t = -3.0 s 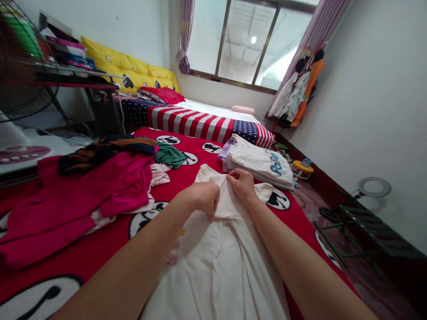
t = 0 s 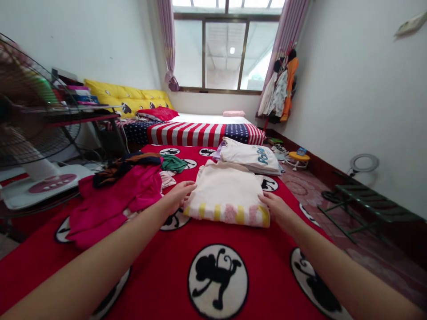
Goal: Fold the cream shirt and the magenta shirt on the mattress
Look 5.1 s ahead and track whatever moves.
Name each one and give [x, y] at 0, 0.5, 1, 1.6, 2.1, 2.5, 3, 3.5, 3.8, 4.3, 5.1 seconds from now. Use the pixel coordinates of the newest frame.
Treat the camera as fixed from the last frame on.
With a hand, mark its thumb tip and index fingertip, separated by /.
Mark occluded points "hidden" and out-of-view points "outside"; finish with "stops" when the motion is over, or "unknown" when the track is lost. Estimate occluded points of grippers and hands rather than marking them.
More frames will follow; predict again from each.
cream shirt: [228, 194] [233, 195] [227, 255] [224, 238] [227, 233] [227, 235] [224, 236] [227, 231] [228, 227] [225, 231] [227, 236]
left hand: [203, 184]/[199, 184] [201, 207]/[203, 189] [170, 262]/[177, 249] [187, 227]/[191, 227] [192, 201]/[192, 208] [197, 214]/[196, 209] [191, 215]/[178, 228] [193, 221]/[189, 206] [192, 210]/[199, 203] [195, 198]/[193, 187] [192, 199]/[199, 192]
right hand: [255, 193]/[255, 192] [266, 202]/[267, 180] [291, 259]/[281, 246] [251, 208]/[252, 209] [257, 203]/[258, 205] [263, 203]/[261, 207] [259, 205]/[269, 220] [258, 214]/[254, 203] [258, 204]/[254, 190] [255, 199]/[256, 190] [261, 206]/[255, 190]

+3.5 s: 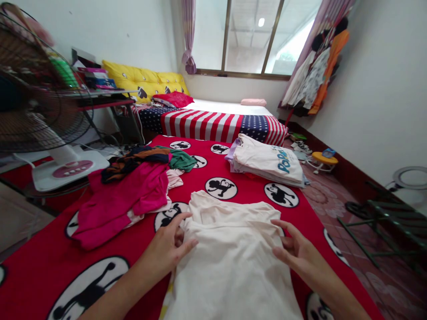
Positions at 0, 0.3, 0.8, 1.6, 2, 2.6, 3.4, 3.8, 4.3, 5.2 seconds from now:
cream shirt: [232, 260] [234, 261] [230, 257] [231, 261] [232, 266] [235, 268] stops
left hand: [196, 240]/[194, 218] [195, 230]/[204, 219] [200, 210]/[199, 194] [197, 210]/[205, 202] [249, 220]/[258, 214] [255, 216]/[257, 217] [255, 218]/[264, 212] [248, 222]/[266, 212] [251, 215]/[252, 216] [243, 203]/[248, 196]
right hand: [272, 246]/[267, 225] [275, 237]/[270, 212] [270, 223]/[272, 208] [275, 228]/[270, 207] [267, 226]/[259, 220] [271, 229]/[260, 222] [269, 232]/[260, 234] [267, 234]/[260, 239] [266, 230]/[263, 229] [279, 217]/[277, 216]

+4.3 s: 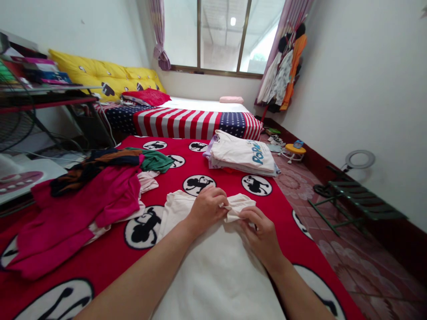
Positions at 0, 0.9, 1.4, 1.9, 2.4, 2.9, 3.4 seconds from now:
cream shirt: [213, 263] [215, 262] [210, 263] [213, 264] [211, 262] [208, 215] [207, 216]
left hand: [228, 208]/[228, 209] [220, 197]/[224, 190] [203, 194]/[204, 192] [181, 228]/[181, 204] [180, 208]/[192, 196] [168, 248]/[170, 241] [161, 250]/[169, 246]
right hand: [241, 219]/[239, 220] [253, 206]/[252, 205] [248, 210]/[249, 200] [247, 209]/[252, 196] [245, 207]/[242, 196] [241, 268]/[237, 249] [242, 260]/[235, 250]

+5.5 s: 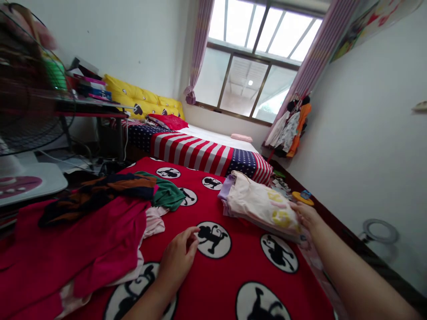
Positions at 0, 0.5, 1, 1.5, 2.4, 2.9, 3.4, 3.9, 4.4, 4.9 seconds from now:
magenta shirt: [75, 249] [75, 249] [75, 249] [75, 249] [57, 255] [56, 264] [195, 289] [188, 291] [223, 254] [196, 280]
left hand: [196, 240]/[199, 231] [196, 239]/[201, 235] [196, 243]/[203, 242] [195, 248]/[203, 246] [137, 212]/[132, 203] [153, 199]/[157, 186] [192, 228]/[193, 214] [188, 237]/[185, 229] [164, 213]/[173, 200] [167, 217]/[176, 206]
right hand: [288, 197]/[289, 194] [286, 204]/[287, 199] [210, 268]/[208, 257] [203, 280]/[203, 269] [197, 287]/[192, 286] [208, 278]/[200, 266] [232, 287]/[234, 268] [222, 304]/[214, 277] [286, 272]/[282, 279] [217, 298]/[216, 294]

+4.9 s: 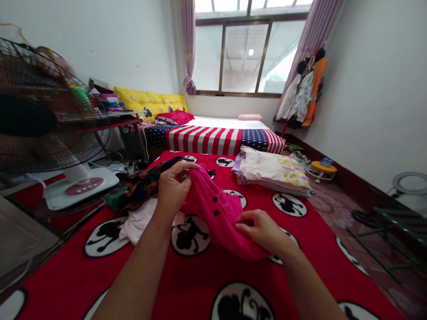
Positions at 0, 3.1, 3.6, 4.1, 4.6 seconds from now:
magenta shirt: [222, 216] [229, 214] [234, 210] [243, 199] [251, 212]
left hand: [195, 174]/[199, 167] [204, 183]/[200, 173] [244, 246]/[237, 235] [226, 190]/[219, 188] [205, 199]/[202, 196]
right hand: [236, 222]/[237, 223] [259, 200]/[260, 188] [246, 239]/[246, 228] [254, 197]/[246, 194] [282, 193]/[277, 196]

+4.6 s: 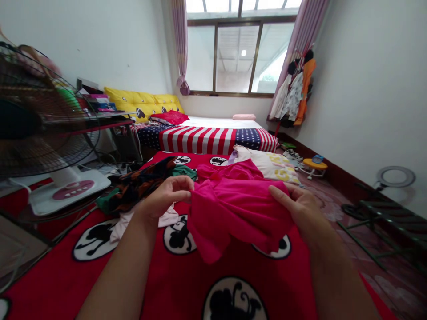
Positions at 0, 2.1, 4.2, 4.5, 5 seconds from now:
magenta shirt: [237, 206] [239, 237] [236, 239] stops
left hand: [195, 197]/[193, 194] [177, 200]/[182, 198] [205, 191]/[192, 174] [201, 194]/[197, 183] [197, 214]/[188, 215]
right hand: [269, 188]/[266, 191] [303, 199]/[295, 195] [264, 194]/[276, 182] [268, 196]/[267, 195] [272, 222]/[274, 215]

